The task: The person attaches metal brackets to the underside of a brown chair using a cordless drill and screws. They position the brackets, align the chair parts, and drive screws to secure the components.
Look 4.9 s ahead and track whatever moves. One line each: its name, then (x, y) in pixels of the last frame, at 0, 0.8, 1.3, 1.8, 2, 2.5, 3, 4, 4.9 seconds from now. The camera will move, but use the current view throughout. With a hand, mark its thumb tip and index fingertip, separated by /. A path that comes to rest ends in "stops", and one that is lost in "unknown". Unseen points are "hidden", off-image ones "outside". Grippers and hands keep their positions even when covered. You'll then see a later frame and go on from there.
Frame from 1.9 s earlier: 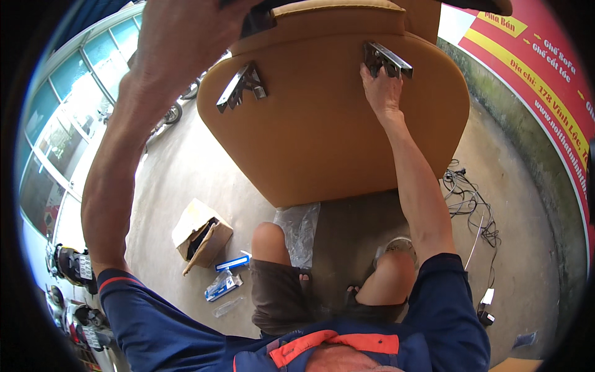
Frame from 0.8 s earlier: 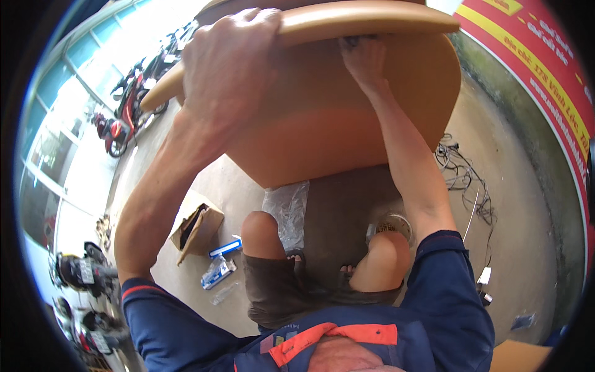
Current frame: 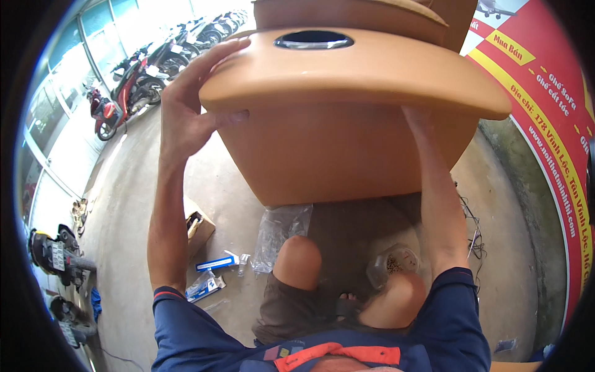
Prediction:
tan padded tray panel with cup holder: (349, 73) (408, 64) (439, 41) (340, 46) (300, 26) outside outside (361, 78) outside
metal folding bracket: hidden hidden (431, 65) (416, 79) (413, 65) (395, 44) (413, 44) hidden (413, 48)
left hand: (247, 109)/(237, 43) (316, 143)/(318, 134) (193, 107)/(215, 58) (175, 116)/(169, 75) (311, 106)/(343, 52) (294, 47)/(283, 33) (280, 56)/(265, 40) (291, 80)/(313, 43) (266, 54)/(254, 33)
right hand: (398, 82)/(408, 72) (422, 79)/(433, 74) (426, 72)/(437, 73) (405, 63)/(415, 57) (389, 67)/(398, 56) (384, 67)/(400, 66) (407, 68)/(416, 70) (401, 76)/(412, 73) (409, 72)/(417, 70)

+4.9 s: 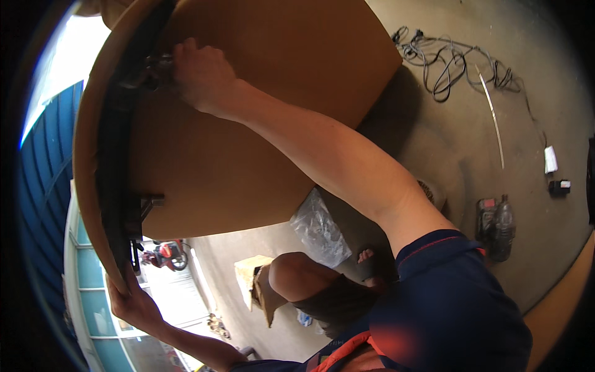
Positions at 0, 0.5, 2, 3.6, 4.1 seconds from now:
tan padded tray panel with cup holder: (98, 135) (85, 144) (52, 199) (168, 158) (158, 184)
metal folding bracket: (151, 73) (140, 79) (193, 48) hidden hidden
left hand: (122, 266)/(114, 261) (126, 267)/(112, 265) (71, 255)/(62, 253) (149, 280)/(128, 268) (140, 267)/(128, 256)
right hand: (180, 79)/(185, 61) (178, 80)/(181, 67) (192, 77)/(197, 55) (206, 80)/(202, 54) (227, 71)/(223, 44)

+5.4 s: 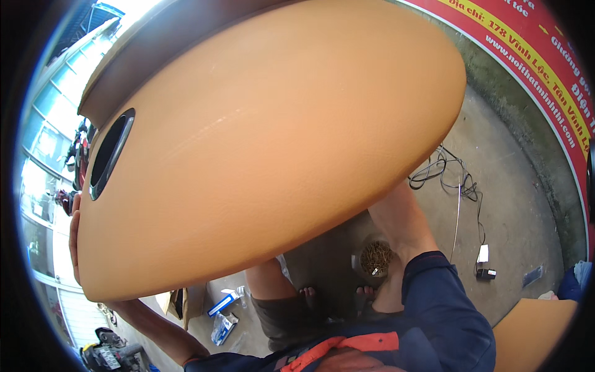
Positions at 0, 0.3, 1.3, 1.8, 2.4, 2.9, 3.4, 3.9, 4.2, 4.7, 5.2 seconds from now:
tan padded tray panel with cup holder: (270, 144) (257, 134) (263, 123) (265, 132) (263, 128) (250, 122) (226, 114) hidden (95, 29) (117, 32) (70, 83)
metal folding bracket: hidden hidden hidden hidden hidden hidden hidden (315, 44) (313, 43) (335, 45) (307, 43)
left hand: (90, 235)/(74, 209) (91, 231)/(79, 205) (116, 256)/(105, 223) (110, 260)/(101, 228) (116, 250)/(99, 218) (123, 251)/(93, 210) (113, 246)/(90, 203) unknown
right hand: (315, 76)/(328, 55) (318, 79)/(331, 60) (316, 87)/(327, 68) (309, 96)/(319, 78) (311, 91)/(321, 74) (304, 78)/(313, 63) (300, 67)/(309, 53) (285, 53)/(299, 40) (280, 60)/(297, 52) (307, 55)/(322, 41) (278, 58)/(294, 47)

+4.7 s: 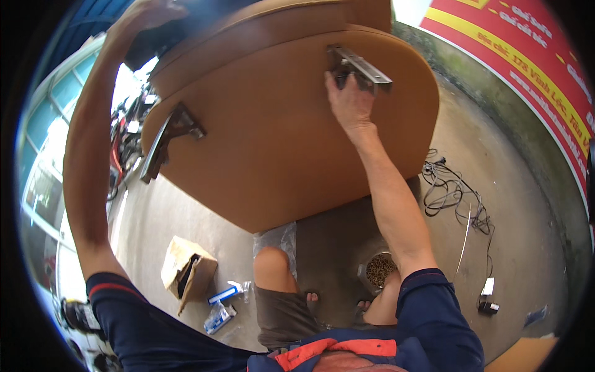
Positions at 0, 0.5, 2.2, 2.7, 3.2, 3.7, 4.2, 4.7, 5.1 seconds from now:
tan padded tray panel with cup holder: (177, 26) (141, 64) stops
metal folding bracket: (355, 69) (333, 65) (308, 50) (322, 49) (335, 62) (345, 62) (347, 61) (353, 62) (358, 66)
black cordless drill with long bit: hidden hidden (448, 297) (426, 311) (440, 292) (435, 266) (437, 259) (447, 261) (444, 262)
left hand: (195, 12)/outside (271, 94)/(272, 70) (315, 49)/(331, 44) (309, 42)/(325, 40) (313, 53)/(327, 50) (313, 58)/(325, 50) (315, 58)/(328, 51) (317, 53)/(329, 49) (323, 52)/(335, 48)
right hand: (331, 75)/(345, 65) (308, 75)/(321, 67) (502, 229)/(507, 214) (416, 315)/(434, 308) (428, 286)/(436, 278) (411, 259)/(420, 248) (414, 253)/(421, 242) (415, 259)/(428, 242) (417, 252)/(428, 242)

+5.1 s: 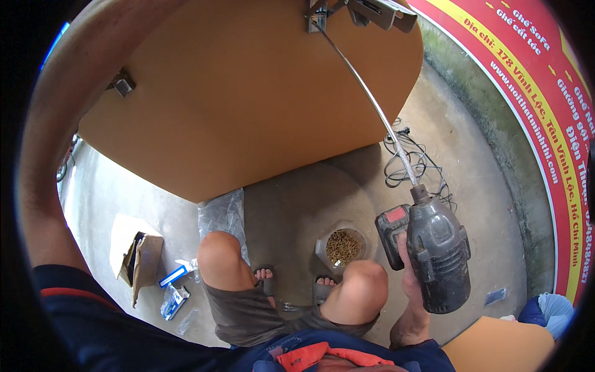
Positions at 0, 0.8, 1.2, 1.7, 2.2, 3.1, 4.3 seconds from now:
black cordless drill with long bit: (430, 250) (430, 236) (442, 230) (437, 288) (442, 302) (442, 305) (439, 282)
left hand: outside outside (294, 96)/(306, 97) (331, 247)/(332, 245) (342, 236)/(341, 235) (335, 237)/(336, 233) (324, 69)/(334, 68)
right hand: (403, 238)/(419, 228) (402, 239)/(421, 214) (419, 229)/(430, 221) (422, 285)/(429, 278) (427, 298)/(435, 289) (429, 301)/(435, 291) (418, 277)/(428, 268)

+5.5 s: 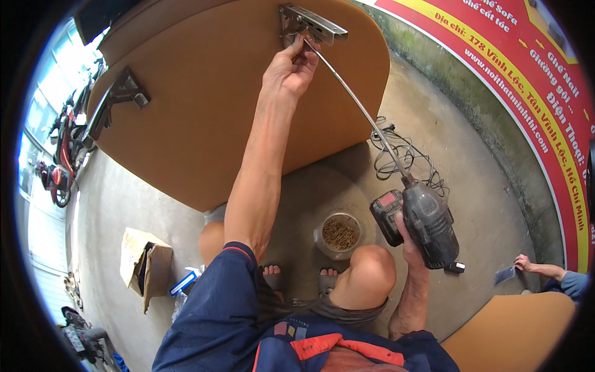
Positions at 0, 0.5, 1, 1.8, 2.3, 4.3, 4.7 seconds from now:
black cordless drill with long bit: (422, 222) (418, 205) (420, 197) (432, 202) (434, 203) (437, 267) (420, 287)
left hand: (295, 36)/(302, 37) (293, 31)/(296, 30) (293, 28)/(294, 32) (296, 29)/(297, 34) (295, 28)/(296, 30) (381, 206)/(380, 206) (146, 126)/(175, 116)
right hand: (395, 217)/(407, 201) (389, 203)/(403, 190) (386, 196)/(394, 179) (397, 198)/(406, 186) (400, 199)/(408, 187) (416, 252)/(422, 243) (406, 264)/(408, 258)

